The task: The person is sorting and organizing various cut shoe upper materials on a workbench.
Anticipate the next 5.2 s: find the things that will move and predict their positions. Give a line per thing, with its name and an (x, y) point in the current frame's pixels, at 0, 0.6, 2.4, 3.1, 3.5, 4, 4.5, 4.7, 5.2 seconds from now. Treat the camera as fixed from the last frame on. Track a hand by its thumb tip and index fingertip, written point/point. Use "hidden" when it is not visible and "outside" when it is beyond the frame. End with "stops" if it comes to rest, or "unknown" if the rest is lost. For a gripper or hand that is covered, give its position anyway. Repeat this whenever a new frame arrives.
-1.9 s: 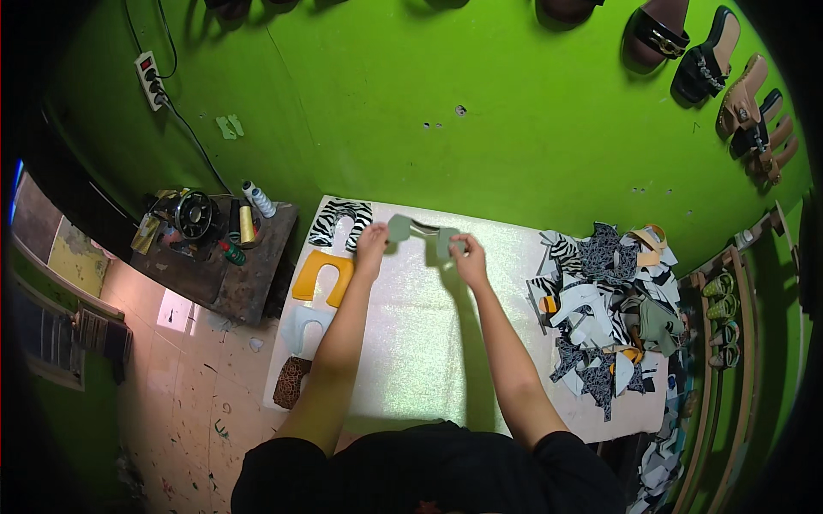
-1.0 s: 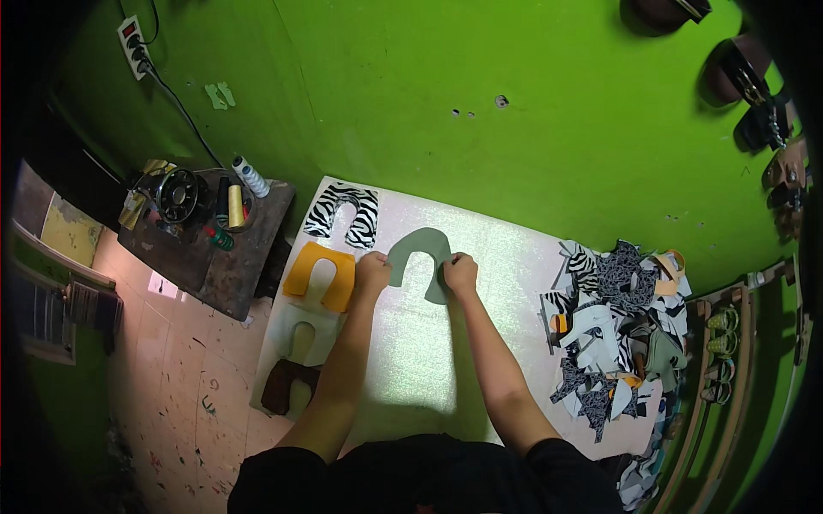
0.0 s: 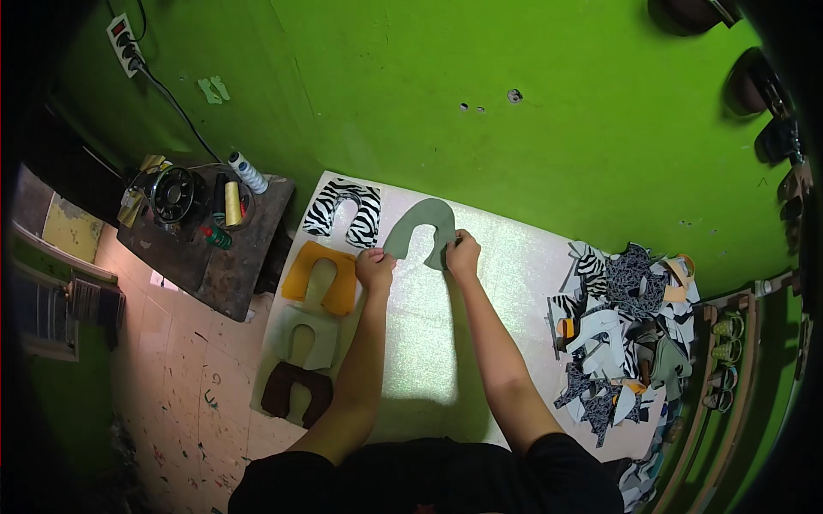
left hand: (389, 254)/(381, 250) (386, 256)/(379, 254) (567, 333)/(548, 304) (590, 349)/(574, 316) (588, 346)/(572, 323) (641, 368)/(645, 361) (646, 358)/(645, 344) (649, 349)/(643, 337) (656, 359)/(652, 353)
right hand: (452, 243)/(452, 236) (449, 227)/(452, 227) (634, 377)/(650, 371) (639, 363)/(660, 357) (639, 367)/(663, 361) (644, 365)/(661, 360) (664, 373)/(666, 365) (649, 379)/(658, 369) (650, 383)/(665, 369)

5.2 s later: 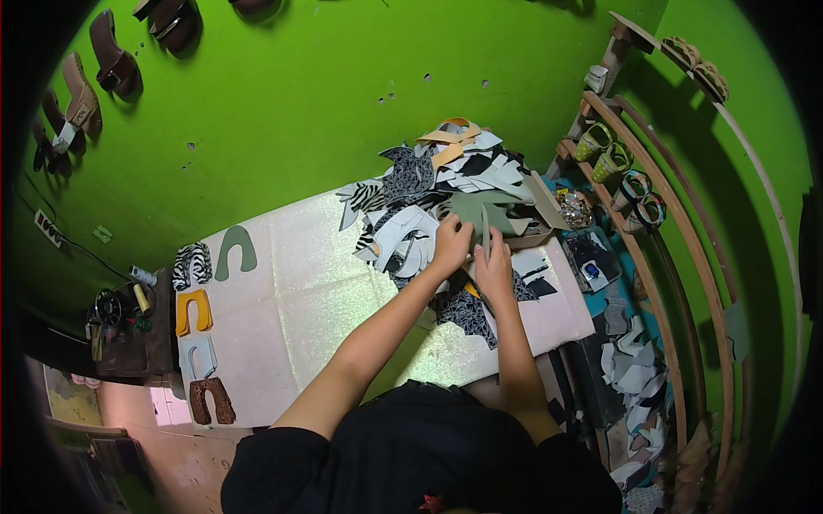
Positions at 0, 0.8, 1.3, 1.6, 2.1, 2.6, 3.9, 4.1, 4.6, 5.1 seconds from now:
bunch of olive green U-shaped shoe uppers: (478, 212) (363, 265) (298, 288) (273, 291) (253, 302) (238, 299) (211, 316) (213, 314) (208, 314) (198, 310)
left hand: (467, 224)/(465, 222) (356, 287)/(363, 265) (290, 289)/(310, 281) (271, 298)/(286, 293) (240, 310)/(261, 310) (236, 314)/(245, 311) (203, 325)/(212, 329) (207, 324)/(217, 325) (201, 324)/(211, 326) (194, 322)/(203, 323)
right hand: (479, 249)/(490, 226) (373, 288)/(385, 245) (304, 329)/(308, 292) (308, 300)/(305, 282) (276, 302)/(277, 293) (264, 308)/(267, 292) (251, 327)/(246, 323) (253, 338)/(243, 324) (254, 339)/(247, 329) (253, 345)/(242, 319)

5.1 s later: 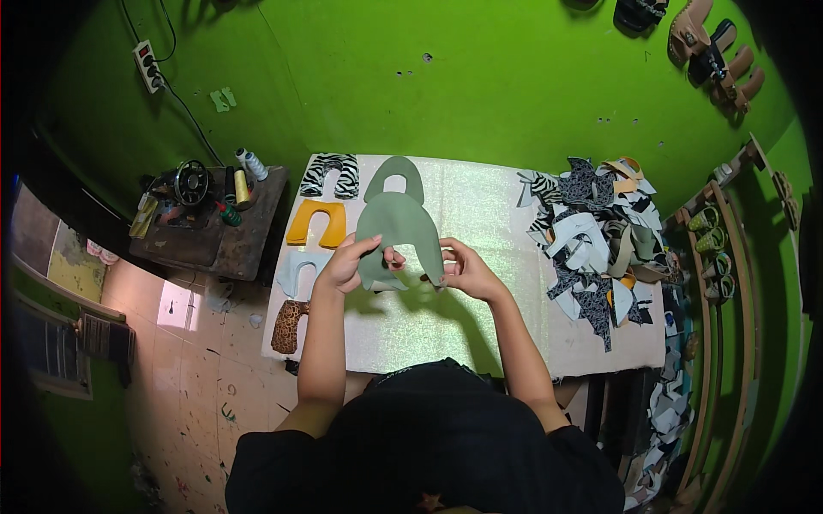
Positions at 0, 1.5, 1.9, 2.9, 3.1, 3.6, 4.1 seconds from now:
bunch of olive green U-shaped shoe uppers: (396, 224) (388, 220) (391, 223) (406, 228) (405, 204) (400, 179) (399, 175)
left hand: (378, 236)/(389, 241) (362, 238)/(377, 229) (374, 243)/(387, 237) (388, 258)/(394, 231) (383, 224)/(388, 204) (374, 201)/(371, 193) (388, 194)/(381, 195)
right hand: (438, 283)/(430, 252) (445, 261)/(443, 255) (443, 271)/(442, 262) (435, 258)/(433, 242) (429, 222)/(431, 214) (412, 199)/(423, 197) (412, 186)/(423, 178)

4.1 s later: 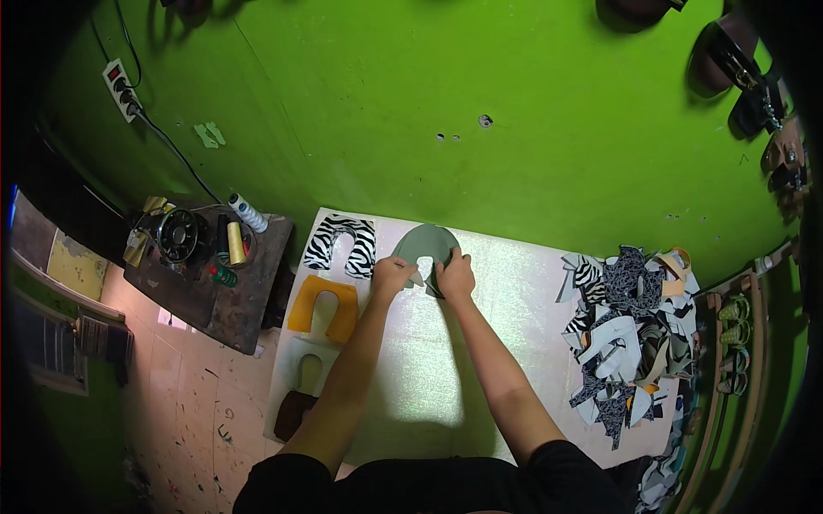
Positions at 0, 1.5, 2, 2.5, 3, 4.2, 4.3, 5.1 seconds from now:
left hand: (410, 266)/(402, 265) (406, 277)/(403, 268) (392, 274)/(394, 275) (406, 266)/(405, 268) (414, 283)/(413, 258) (430, 287)/(407, 256) (430, 286)/(407, 255) (487, 384)/(486, 353)
right hand: (441, 264)/(454, 253) (443, 269)/(452, 270) (452, 268)/(460, 261) (438, 264)/(437, 251) (428, 279)/(437, 251) (426, 280)/(442, 250) (426, 280)/(441, 251) (513, 382)/(527, 365)

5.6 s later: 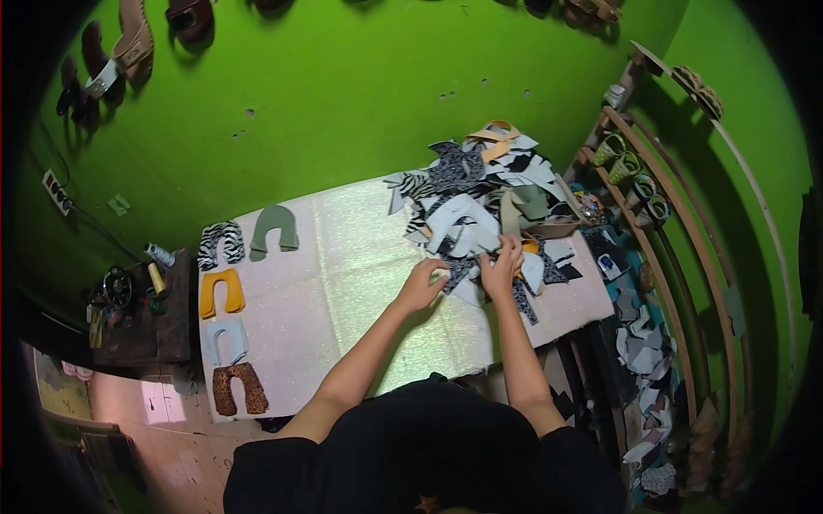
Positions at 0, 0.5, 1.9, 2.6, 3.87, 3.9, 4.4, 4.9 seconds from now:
bunch of olive green U-shaped shoe uppers: (522, 206) (519, 206) (522, 195) (454, 219) (339, 283) (337, 283) (323, 282) (312, 278)
left hand: (445, 278)/(445, 266) (502, 226)/(491, 214) (514, 221)/(500, 208) (443, 234)/(450, 221) (326, 279)/(359, 275) (325, 283)/(357, 276) (303, 287)/(335, 286) (297, 287)/(310, 282)
right hand: (484, 257)/(501, 238) (528, 222)/(526, 208) (545, 184)/(544, 177) (490, 227)/(489, 213) (351, 269)/(355, 267) (350, 272)/(355, 268) (332, 275)/(343, 274) (334, 288)/(334, 284)

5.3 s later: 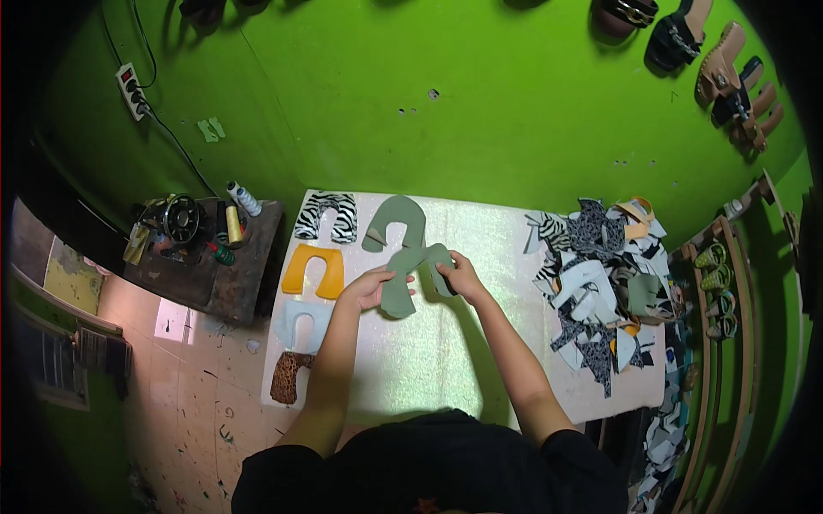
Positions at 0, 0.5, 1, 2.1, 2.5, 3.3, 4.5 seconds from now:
bunch of olive green U-shaped shoe uppers: (415, 261) (400, 214) stops
left hand: (396, 275)/(407, 269) (380, 226)/(388, 222) (378, 231)/(378, 222) (370, 239)/(370, 217) (380, 240)/(383, 229) (408, 241)/(394, 217) (588, 341)/(593, 326)
right hand: (438, 265)/(436, 259) (420, 233)/(423, 227) (422, 241)/(426, 234) (420, 246)/(423, 241) (420, 247)/(424, 237) (414, 263)/(423, 234) (624, 318)/(641, 307)

